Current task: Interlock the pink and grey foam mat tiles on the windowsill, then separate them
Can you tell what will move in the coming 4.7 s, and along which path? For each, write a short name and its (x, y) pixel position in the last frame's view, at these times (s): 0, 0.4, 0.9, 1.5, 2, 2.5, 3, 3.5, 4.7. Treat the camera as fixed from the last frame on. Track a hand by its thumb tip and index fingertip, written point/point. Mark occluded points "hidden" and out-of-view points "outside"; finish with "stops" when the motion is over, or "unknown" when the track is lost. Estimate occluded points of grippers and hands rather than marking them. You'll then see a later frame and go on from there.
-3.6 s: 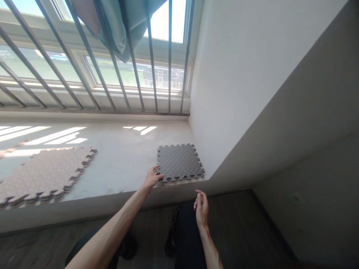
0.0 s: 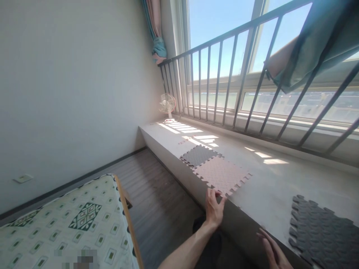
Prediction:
pink foam mat tile: (222, 174) (242, 196) (256, 194) (259, 195) (258, 195) (258, 194) (258, 196) (265, 197) (264, 195)
left hand: (225, 198)/(223, 196) (228, 214)/(222, 209) (239, 201)/(236, 197) (245, 202)/(241, 198) (244, 201)/(238, 195) (245, 201)/(236, 184) (245, 207)/(234, 188) (288, 258)/(299, 239) (281, 258)/(288, 232)
right hand: (260, 234)/(254, 227) (254, 225)/(254, 226) (288, 243)/(276, 237) (302, 268)/(289, 260) (303, 266)/(302, 249) (305, 267)/(302, 249) (306, 266)/(302, 249) (307, 268)/(303, 249) (289, 225)/(288, 215)

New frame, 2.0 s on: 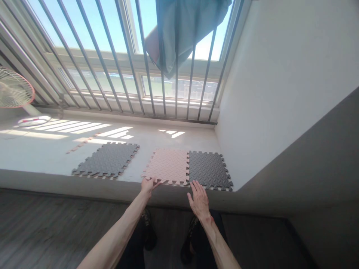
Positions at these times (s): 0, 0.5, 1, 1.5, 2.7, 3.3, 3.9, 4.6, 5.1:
left hand: (157, 177)/(152, 175) (159, 176)/(150, 166) (160, 181)/(150, 171) (184, 195)/(187, 179) (183, 197)/(184, 178) (182, 199)/(185, 178) (180, 196)/(183, 176) (160, 182)/(153, 170) (107, 173)/(94, 173)
right hand: (190, 193)/(190, 183) (191, 192)/(190, 183) (191, 191)/(190, 183) (192, 192)/(190, 183) (184, 174)/(184, 167) (180, 162)/(185, 155) (189, 165)/(191, 157) (201, 179)/(202, 168) (196, 205)/(192, 195)

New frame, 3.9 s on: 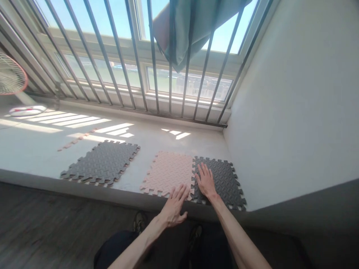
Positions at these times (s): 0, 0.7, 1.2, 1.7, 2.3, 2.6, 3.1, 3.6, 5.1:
grey foam mat tile: (103, 162) (103, 162) (103, 162) (101, 162) (144, 170) (178, 160) (207, 145) (211, 147) (211, 146)
left hand: (185, 212)/(189, 189) (162, 192)/(154, 178) (101, 179)/(87, 179) (95, 176)/(91, 177) (152, 190)/(147, 186) (153, 175)/(153, 168) (198, 151)/(191, 142) (204, 153)/(198, 145) (212, 169)/(210, 158)
right hand: (197, 175)/(199, 165) (210, 192)/(211, 180) (204, 228)/(200, 214) (204, 229)/(199, 222) (164, 176)/(166, 172) (203, 170)/(203, 165) (216, 176)/(219, 168) (216, 173)/(218, 166) (219, 165)/(225, 158)

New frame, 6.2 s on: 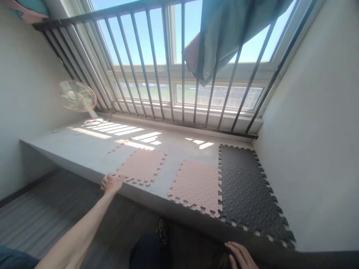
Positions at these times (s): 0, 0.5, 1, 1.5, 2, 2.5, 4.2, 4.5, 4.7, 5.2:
pink foam mat tile: (141, 166) (144, 166) (162, 143) (201, 153) (199, 154) (201, 153) stops
left hand: (122, 173)/(109, 173) (129, 169)/(121, 170) (147, 148)/(144, 149) (184, 160)/(183, 155) (189, 171)/(187, 162) (187, 166)/(185, 159) (189, 160)/(187, 154) (188, 164)/(187, 158) stops

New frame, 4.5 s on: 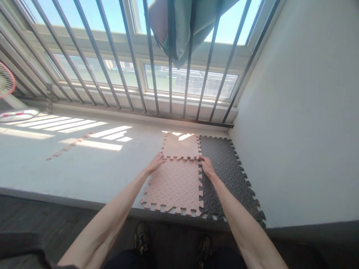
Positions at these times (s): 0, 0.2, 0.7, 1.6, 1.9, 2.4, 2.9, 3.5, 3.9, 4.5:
left hand: (165, 161)/(164, 154) (165, 162)/(165, 156) (167, 163)/(165, 156) (169, 164)/(166, 155) (170, 165)/(166, 155) (174, 168)/(172, 156) stops

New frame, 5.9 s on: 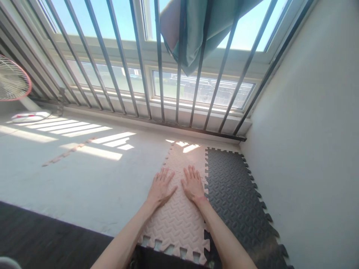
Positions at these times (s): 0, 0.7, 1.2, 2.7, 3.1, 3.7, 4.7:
left hand: (175, 186)/(174, 172) (174, 209)/(169, 192) (174, 227)/(168, 207) unknown
right hand: (183, 179)/(185, 168) (180, 210)/(185, 193) (198, 233)/(204, 211) outside outside (229, 227)/(221, 214) (206, 184)/(208, 173)

